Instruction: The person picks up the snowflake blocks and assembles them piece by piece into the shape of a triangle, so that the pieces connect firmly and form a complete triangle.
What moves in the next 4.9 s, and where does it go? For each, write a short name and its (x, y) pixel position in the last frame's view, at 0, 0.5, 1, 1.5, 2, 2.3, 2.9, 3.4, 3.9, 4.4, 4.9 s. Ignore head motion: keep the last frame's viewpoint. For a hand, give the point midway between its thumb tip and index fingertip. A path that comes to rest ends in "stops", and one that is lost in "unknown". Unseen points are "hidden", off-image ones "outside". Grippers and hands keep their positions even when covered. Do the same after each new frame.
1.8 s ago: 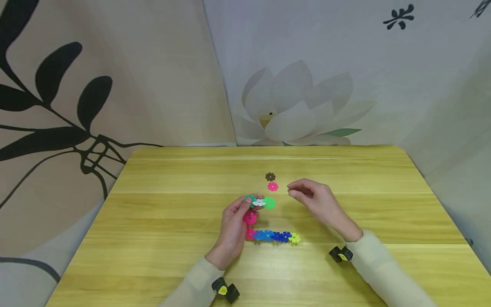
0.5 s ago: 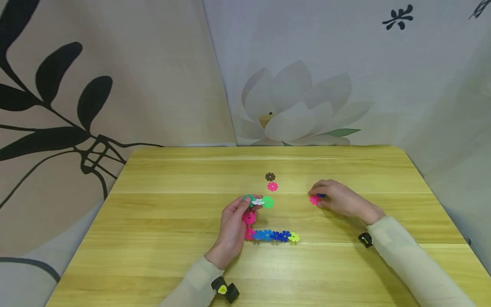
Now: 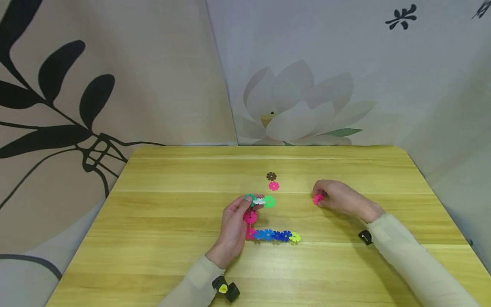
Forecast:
pink snowflake block: (318, 199) (314, 199) (306, 201) (296, 202) (291, 205) (288, 206) (287, 206) (287, 206) (284, 206) (280, 208) (278, 207)
left hand: (248, 197) (249, 198) (250, 198) (251, 197) (251, 197) (253, 198) (256, 199) (256, 201) (260, 205) (263, 209) (261, 210)
right hand: (309, 201) (304, 200) (298, 203) (288, 203) (284, 204) (281, 203) (278, 204) (277, 203) (274, 203) (271, 202) (304, 182)

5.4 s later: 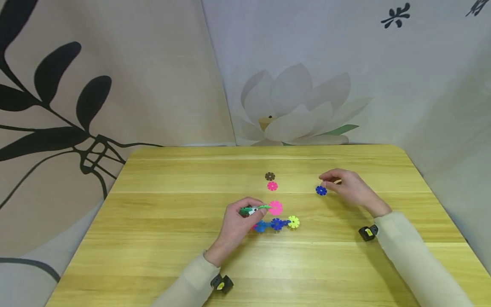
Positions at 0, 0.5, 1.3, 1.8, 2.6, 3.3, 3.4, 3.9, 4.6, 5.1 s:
blue snowflake block: (321, 190) (320, 190) (322, 190) (317, 194) (306, 202) (294, 206) (293, 206) (288, 206) (285, 208) (281, 204)
right hand: (315, 180) (314, 188) (318, 190) (313, 194) (302, 202) (290, 207) (288, 207) (284, 207) (280, 209) (278, 188)

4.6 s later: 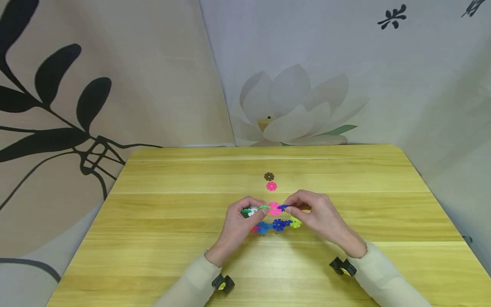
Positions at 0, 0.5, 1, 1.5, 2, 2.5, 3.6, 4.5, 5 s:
pink snowflake block: (271, 186) (271, 186) (271, 186) (271, 186) (279, 187) (285, 191) (293, 200) (291, 203) (288, 202)
right hand: (279, 209) (277, 188) (265, 184) (263, 188) (272, 188) (277, 191) (286, 198) (281, 201) (279, 200)

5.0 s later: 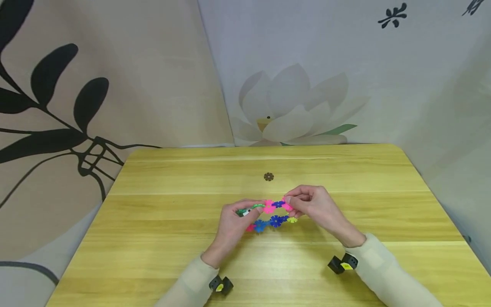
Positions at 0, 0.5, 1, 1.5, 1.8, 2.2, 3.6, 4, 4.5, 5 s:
blue snowflake block: (278, 204) (272, 200) stops
brown snowflake block: (269, 177) (269, 177) (269, 177) (268, 176) (267, 175) (270, 177) (290, 191) (293, 194) (291, 197) (290, 197)
right hand: (278, 201) (281, 184) (267, 177) (262, 175) (260, 175) (263, 179) (284, 189) (287, 193) (284, 197) (282, 198)

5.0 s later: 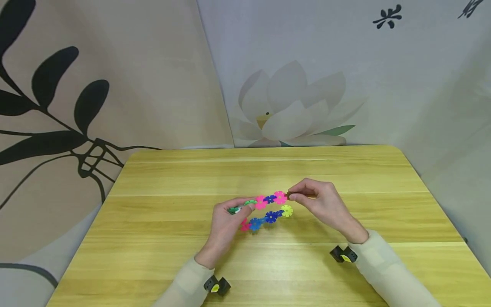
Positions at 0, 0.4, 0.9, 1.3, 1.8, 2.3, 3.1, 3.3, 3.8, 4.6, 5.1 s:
multicolored snowflake block assembly: (260, 212) (261, 214) (259, 209) (259, 204) (259, 202) (260, 202) (262, 214) (263, 216) (265, 218) stops
pink snowflake block: (260, 202) (261, 203) (255, 196) (253, 190) (249, 186) (248, 187) (252, 204) (254, 205) (258, 207) stops
blue snowflake block: (269, 199) (271, 200) (264, 191) (260, 184) (255, 179) (252, 180) (256, 196) (257, 197) (261, 198) stops
pink snowflake block: (280, 198) (281, 199) (274, 187) (269, 179) (264, 173) (259, 173) (262, 188) (262, 188) (267, 190) stops
brown snowflake block: (290, 195) (290, 196) (283, 183) (278, 174) (271, 166) (265, 165) (266, 180) (267, 181) (272, 183) stops
left hand: (248, 204) (249, 205) (244, 199) (240, 193) (238, 190) (236, 190) (244, 204) (245, 203) (250, 202) stops
right hand: (282, 197) (282, 198) (288, 189) (289, 196) (284, 200) (278, 198) (275, 201) (274, 203) (273, 205) stops

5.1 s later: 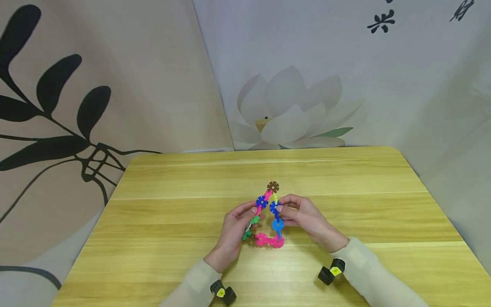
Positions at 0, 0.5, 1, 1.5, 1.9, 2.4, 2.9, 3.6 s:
pink snowflake block: (259, 211) (256, 213) (251, 212) (249, 212) (249, 215) (251, 216) (254, 220) (254, 213)
blue snowflake block: (262, 202) (260, 204) (256, 204) (254, 204) (253, 207) (254, 208) (257, 212) (257, 205)
pink snowflake block: (268, 194) (265, 197) (261, 197) (258, 197) (258, 199) (259, 200) (260, 202) (259, 196)
brown snowflake block: (273, 187) (270, 189) (266, 191) (263, 191) (262, 192) (263, 192) (264, 194) (263, 188)
left hand: (250, 206) (249, 206) (248, 193) (251, 189) (251, 191) (253, 188) (254, 192) (249, 190)
right hand: (271, 207) (269, 209) (265, 210) (263, 208) (260, 203) (259, 203) (261, 203) (268, 203)

